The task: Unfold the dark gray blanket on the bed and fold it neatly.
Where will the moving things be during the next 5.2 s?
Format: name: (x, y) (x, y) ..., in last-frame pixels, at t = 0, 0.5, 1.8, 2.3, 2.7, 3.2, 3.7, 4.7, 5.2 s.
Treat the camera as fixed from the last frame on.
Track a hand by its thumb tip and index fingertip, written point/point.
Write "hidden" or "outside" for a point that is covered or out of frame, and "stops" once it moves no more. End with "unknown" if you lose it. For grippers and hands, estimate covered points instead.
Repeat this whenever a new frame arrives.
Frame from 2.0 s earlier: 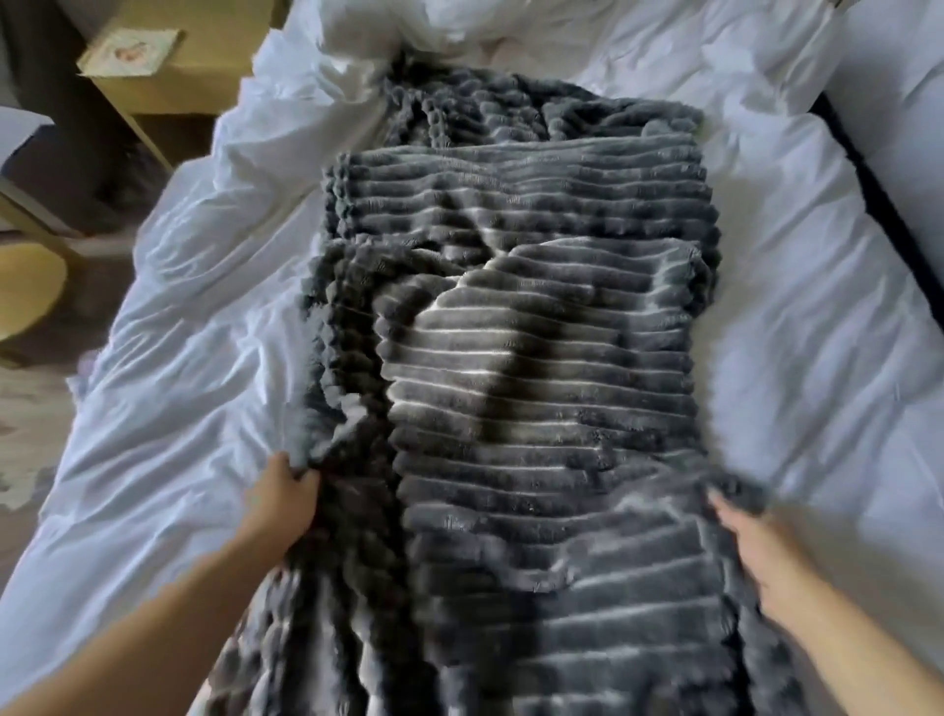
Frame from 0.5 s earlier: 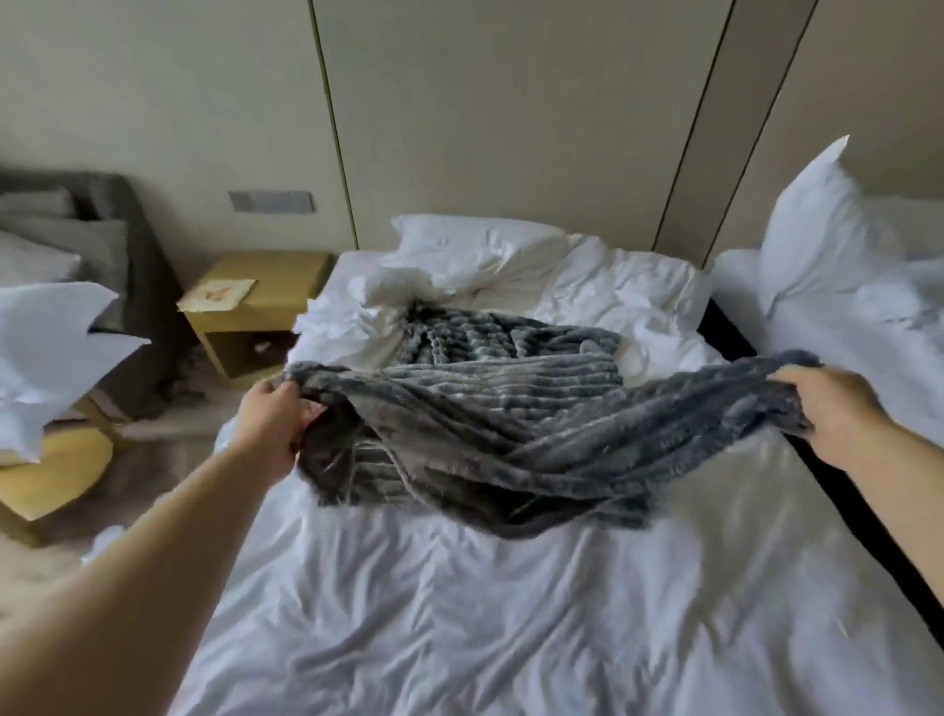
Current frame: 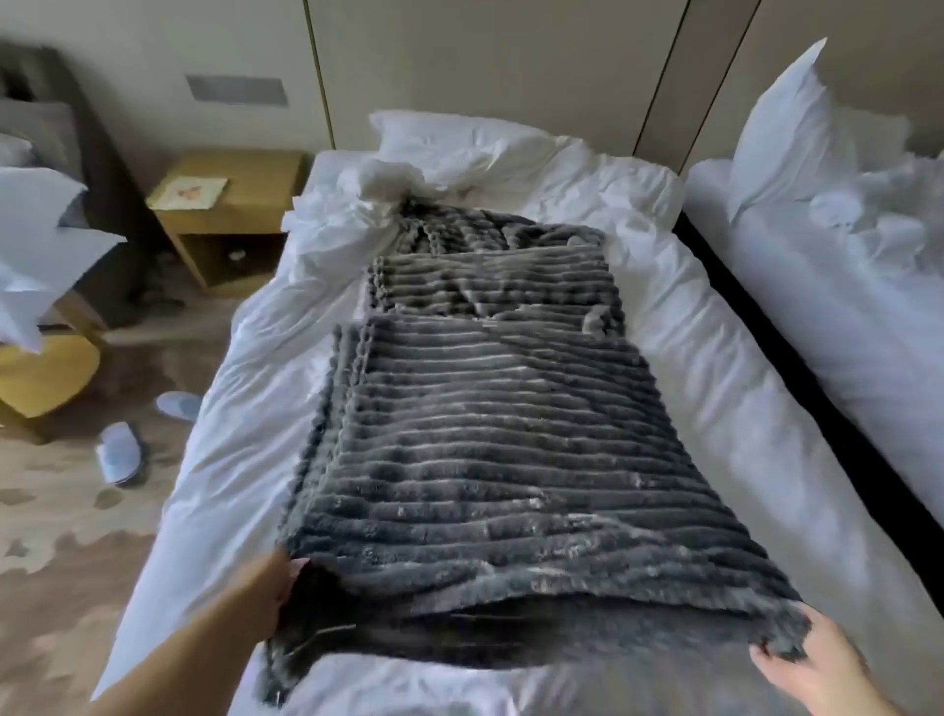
dark gray ribbed blanket: (543, 409) (551, 632) outside outside outside outside outside (529, 536) (538, 579)

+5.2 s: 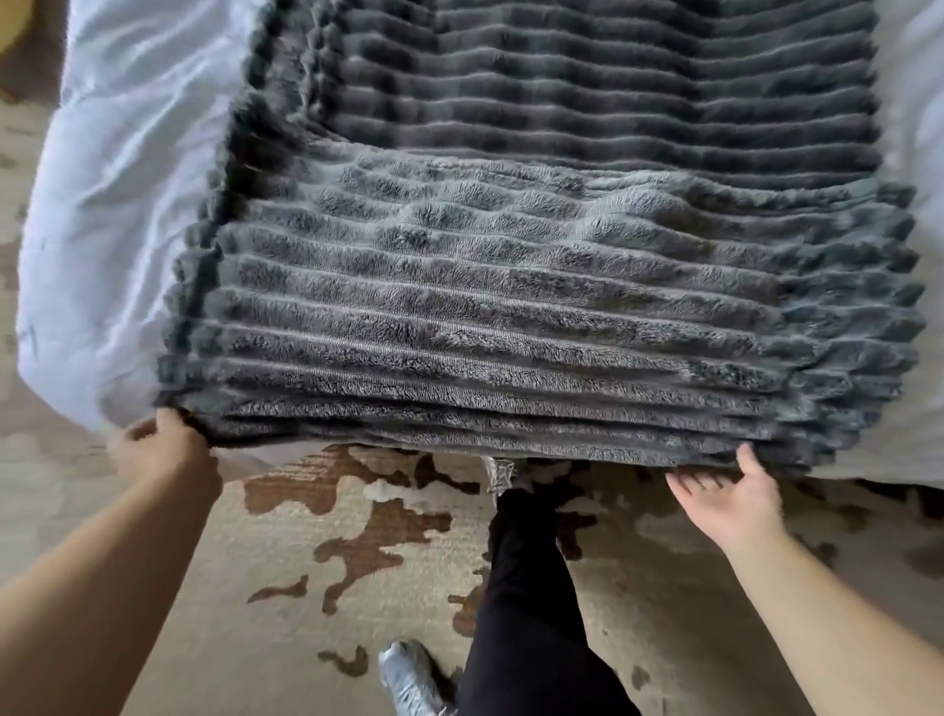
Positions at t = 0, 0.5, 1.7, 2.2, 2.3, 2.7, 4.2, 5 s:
dark gray ribbed blanket: (553, 236) (588, 94) hidden hidden hidden (831, 127) (589, 105) outside
left hand: (165, 407)/(169, 420) (247, 320)/(271, 320) unknown
right hand: (732, 447)/(705, 473) (894, 386)/(879, 369) unknown

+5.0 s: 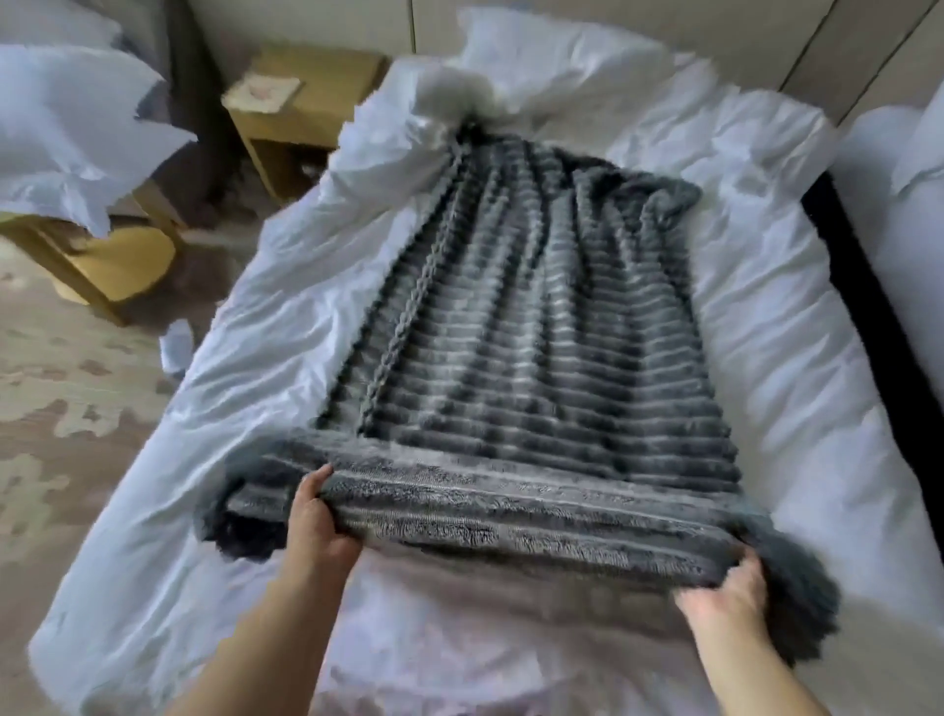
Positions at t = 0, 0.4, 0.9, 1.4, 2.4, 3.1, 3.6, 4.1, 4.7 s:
dark gray ribbed blanket: (531, 399) outside (729, 330) outside (549, 517) (549, 517) (552, 518) (617, 306) (634, 307)
left hand: (338, 462)/(349, 461) outside (57, 162)/(121, 152) outside (339, 579)/(339, 580) outside (356, 674)/(368, 677) (357, 209)/(366, 205) (228, 256)/(248, 223)
right hand: (730, 530)/(700, 508) outside unknown

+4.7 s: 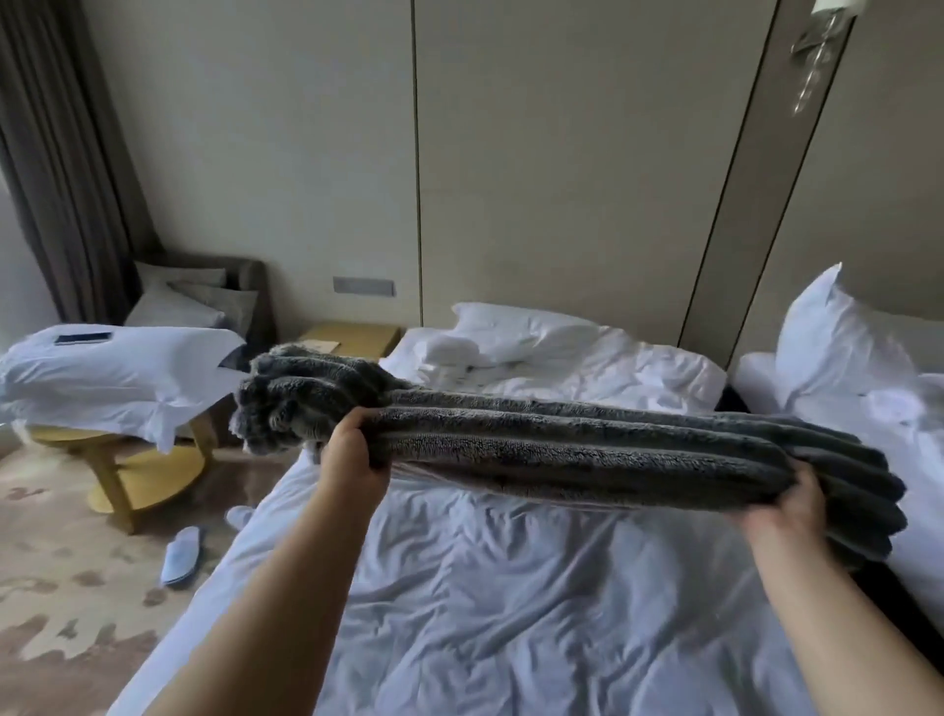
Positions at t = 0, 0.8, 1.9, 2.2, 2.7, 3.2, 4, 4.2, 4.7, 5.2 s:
dark gray ribbed blanket: (568, 450) outside (552, 632) (552, 632) (508, 633) (482, 619) (515, 671) (532, 686) (534, 673) (530, 694)
left hand: (388, 412)/(389, 402) outside (429, 641)/(421, 627) (478, 573)/(468, 547) (462, 595)/(449, 566) (458, 549)/(447, 552) (376, 591)/(372, 580) (379, 596)/(372, 587) (455, 590)/(463, 549) (546, 645)/(530, 620)
right hand: (780, 445)/(753, 427) outside (607, 666)/(631, 658) (496, 595)/(506, 560) (479, 536)/(488, 523) (446, 503)/(453, 501) (540, 575)/(537, 568) (549, 621)/(562, 595) (558, 633)/(573, 604) (586, 536)/(600, 535)

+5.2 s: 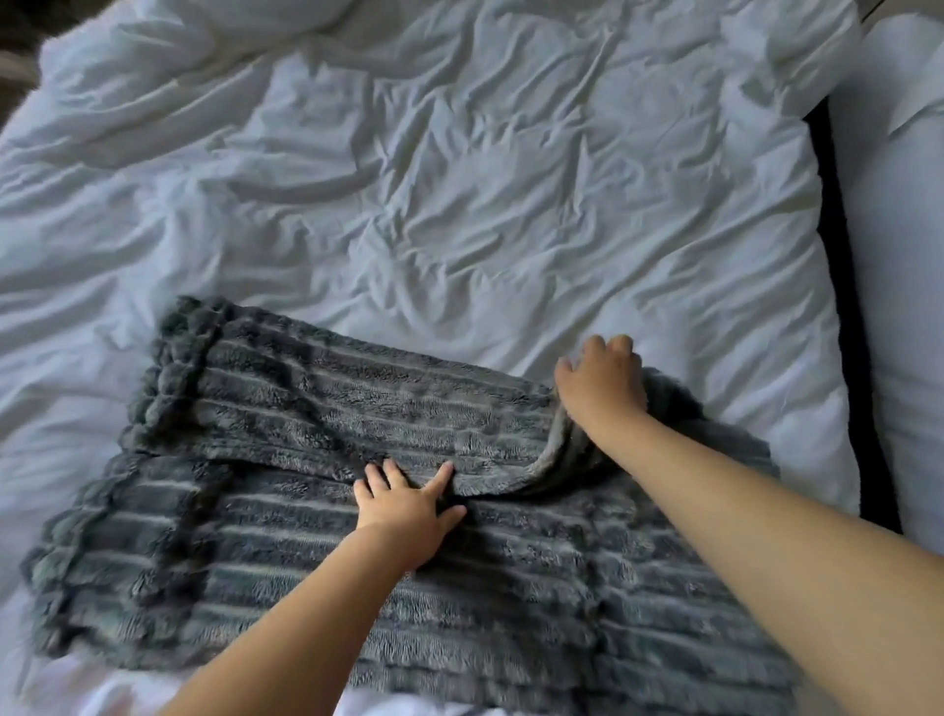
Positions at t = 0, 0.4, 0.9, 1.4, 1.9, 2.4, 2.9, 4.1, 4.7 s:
dark gray ribbed blanket: (435, 509) (430, 518) (416, 509) (419, 508) (448, 524) (448, 524) (447, 517) (381, 503) (359, 485)
left hand: (460, 502)/(445, 452) (450, 508)/(443, 454) (544, 476)/(554, 426) (576, 501)/(574, 480) (492, 439)/(472, 383) (266, 419)/(224, 379) (499, 526)/(493, 468) (470, 532)/(489, 528) (445, 585)/(409, 483)
right hand: (563, 352)/(586, 348) (690, 391)/(697, 387) (724, 511)/(719, 509) (728, 536)/(781, 545) (571, 467)/(587, 427) (558, 458)/(581, 425) (688, 532)/(733, 522) (461, 528)/(502, 464) (454, 479)/(435, 492)

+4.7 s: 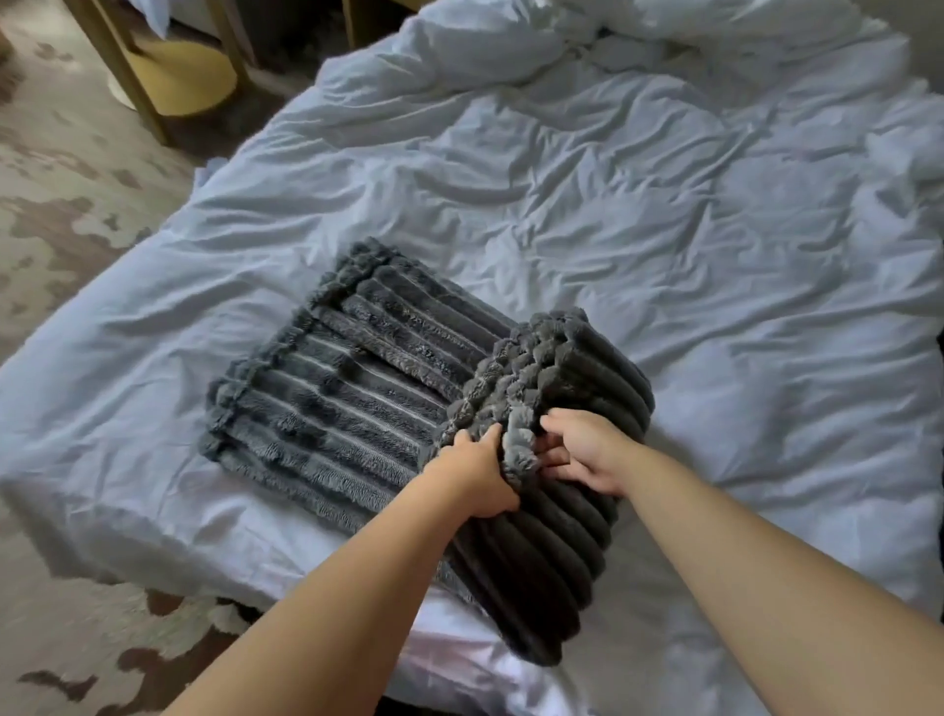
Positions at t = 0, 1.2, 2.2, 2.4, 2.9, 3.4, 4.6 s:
dark gray ribbed blanket: (443, 428) (428, 446) (418, 414) (373, 371) (330, 345) (345, 362) (357, 373)
left hand: (512, 501)/(498, 419) (525, 398)/(488, 377) (376, 379)/(384, 387) (263, 345)/(271, 362) (210, 303)/(212, 302) (216, 348)/(197, 336) (257, 361)/(233, 350)
right hand: (539, 422)/(521, 427) (577, 385)/(606, 362) (380, 317)/(402, 320) (246, 275)/(329, 282) (218, 289)/(217, 290) (302, 260)/(300, 229) (337, 283)/(337, 255)

